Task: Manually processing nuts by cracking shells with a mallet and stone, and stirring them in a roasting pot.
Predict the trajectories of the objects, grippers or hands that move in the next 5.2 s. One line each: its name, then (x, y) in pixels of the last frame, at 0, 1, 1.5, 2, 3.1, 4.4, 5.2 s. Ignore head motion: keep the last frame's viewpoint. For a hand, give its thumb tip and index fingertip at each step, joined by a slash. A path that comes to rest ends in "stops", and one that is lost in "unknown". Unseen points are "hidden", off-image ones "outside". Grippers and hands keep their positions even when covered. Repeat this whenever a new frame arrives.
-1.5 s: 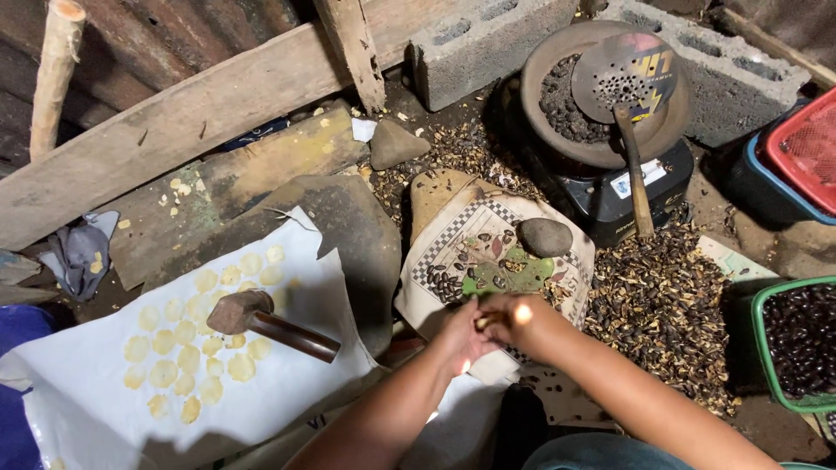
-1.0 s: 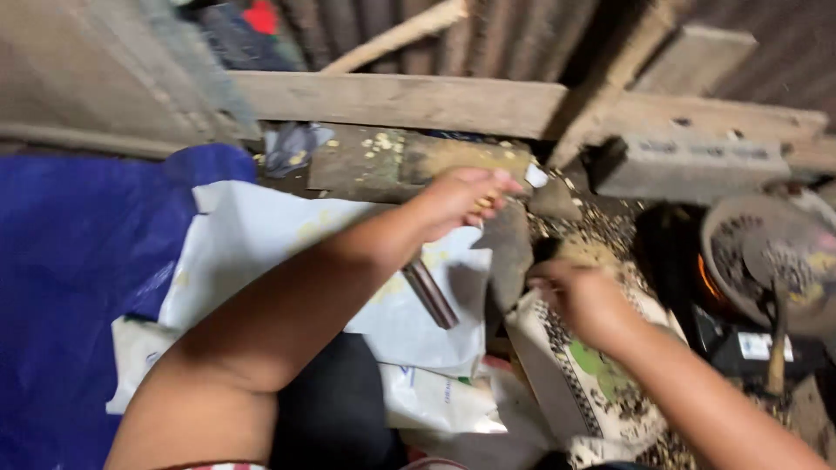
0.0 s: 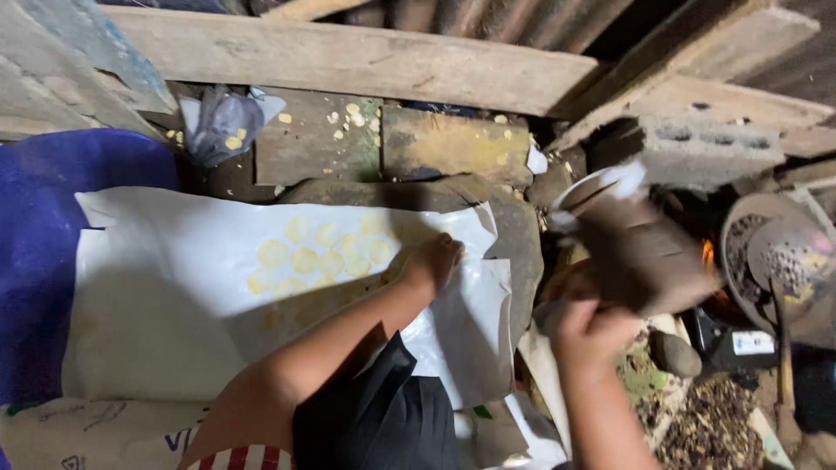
metal mallet with dark handle: (627, 261) (567, 219) (512, 224) (583, 266) (501, 262) (488, 271) (506, 264)
left hand: (451, 258)/(453, 260) (463, 223)/(462, 197) (391, 231)/(392, 227) (469, 258)/(472, 246) (417, 283)/(414, 273) (425, 288)/(436, 276) (411, 257)/(392, 205)
right hand: (578, 259)/(563, 293) (529, 233)/(533, 243) (486, 241)/(510, 246) (558, 281)/(529, 301) (481, 293)/(505, 294) (473, 298)/(499, 293) (486, 289)/(511, 303)

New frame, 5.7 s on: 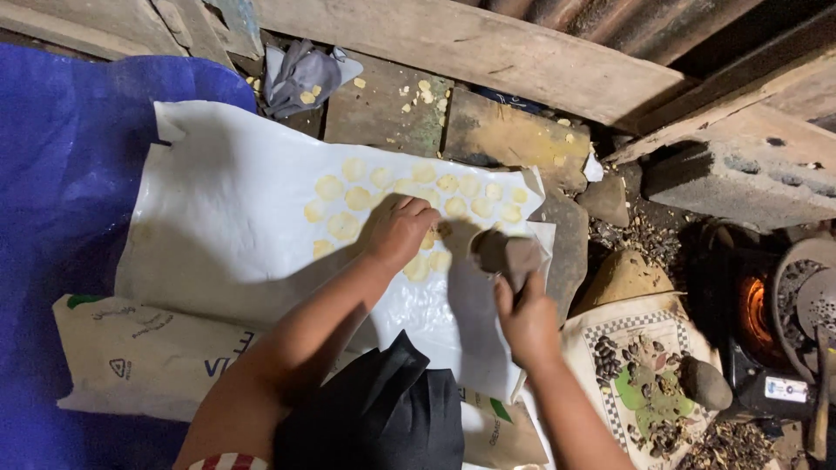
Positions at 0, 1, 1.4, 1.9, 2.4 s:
metal mallet with dark handle: (511, 258) (509, 261) (496, 266) (535, 304) (478, 263)
left hand: (430, 220)/(436, 214) (417, 213)/(416, 200) (402, 232)/(404, 227) (431, 270)/(429, 275) (401, 264)/(388, 223)
right hand: (496, 281)/(517, 291) (492, 286)/(519, 297) (477, 293)/(503, 291) (506, 316)/(521, 270) (459, 294)/(484, 296)

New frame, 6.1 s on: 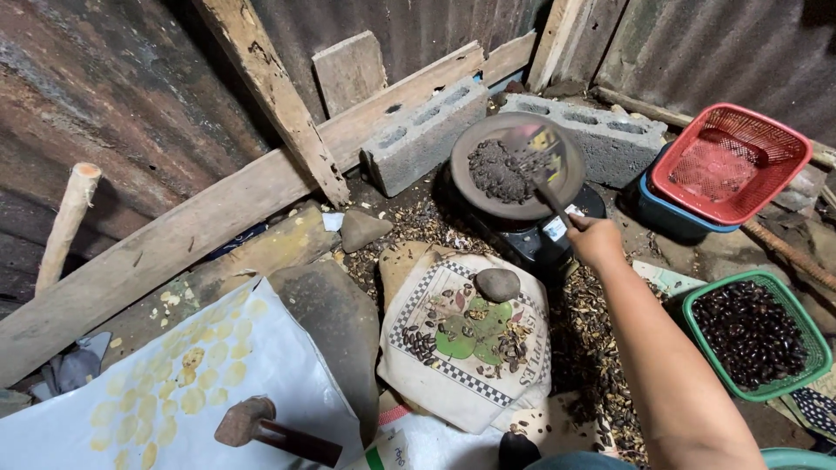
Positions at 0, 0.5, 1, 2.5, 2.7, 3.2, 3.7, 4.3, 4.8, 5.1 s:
round grey stone: (496, 283) (496, 283) (496, 283) (468, 310) (445, 317) (457, 324) (453, 305) (452, 318) (450, 310) (445, 318)
perforated metal skimmer with wooden handle: (546, 185) (531, 173) (543, 197) (481, 187) stops
right hand: (571, 233)/(572, 217) (581, 249)/(577, 223) (583, 249)/(582, 231) (472, 324)/(469, 296) (455, 328)/(449, 303) (461, 331)/(459, 308) (454, 317)/(457, 295) (457, 331)/(454, 306) (452, 319)/(457, 298) (452, 332)/(448, 307)

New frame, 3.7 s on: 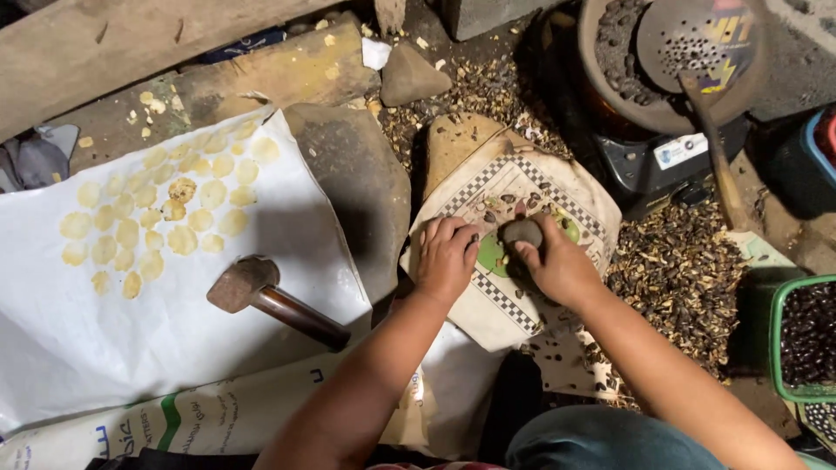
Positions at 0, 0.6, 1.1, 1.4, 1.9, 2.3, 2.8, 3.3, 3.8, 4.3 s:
round grey stone: (521, 238) (515, 254) (513, 241) (506, 252) (503, 232) (483, 240) (487, 243) (503, 235) (502, 239) (517, 248)
right hand: (519, 253)/(530, 226) (519, 272)/(524, 241) (514, 254)/(527, 229) (511, 271)/(515, 239) (505, 247)/(515, 219) (504, 255)/(496, 225) (499, 259)/(500, 229) (505, 251)/(515, 216) (508, 260)/(513, 218) (520, 265)/(529, 239)

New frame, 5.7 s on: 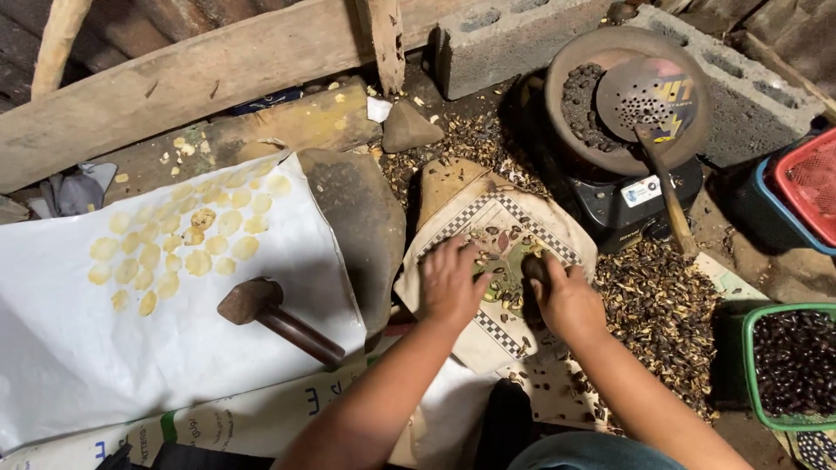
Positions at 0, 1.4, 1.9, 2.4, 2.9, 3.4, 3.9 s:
round grey stone: (536, 269) (471, 257) (482, 257) (460, 252) (458, 251) (554, 252) (554, 252)
left hand: (485, 278)/(471, 253) (440, 300)/(429, 285) (449, 271)/(443, 265) (440, 271)/(440, 259) (435, 274)/(441, 262) (459, 276)/(461, 270) (438, 255)/(444, 275)
right hand: (532, 284)/(543, 255) (478, 277)/(473, 246) (482, 273)/(486, 243) (463, 266)/(461, 241) (466, 270)/(462, 247) (510, 273)/(510, 266) (492, 268)/(495, 252)

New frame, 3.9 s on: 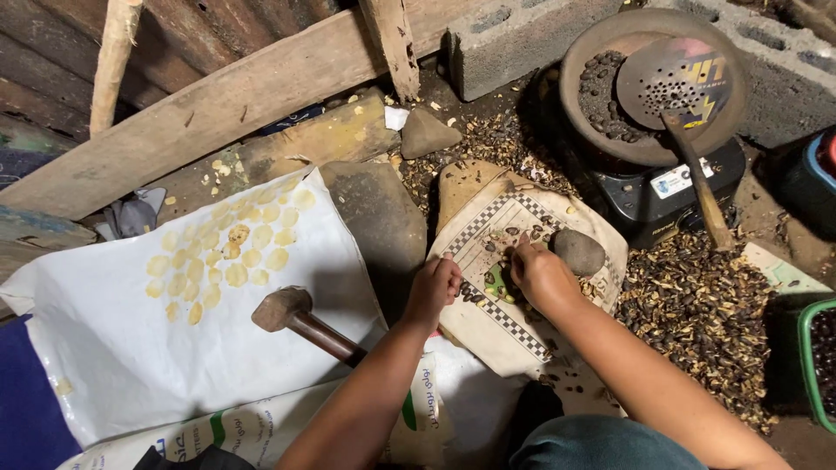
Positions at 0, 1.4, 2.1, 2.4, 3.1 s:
left hand: (454, 258)/(460, 278) (490, 299)/(498, 292) (476, 281)/(483, 293) (483, 311)/(486, 307) (511, 294)/(511, 284)
right hand: (512, 270)/(515, 253) (530, 275)/(530, 262) (526, 291)/(536, 288) (520, 294)/(521, 290) (537, 281)/(534, 291)

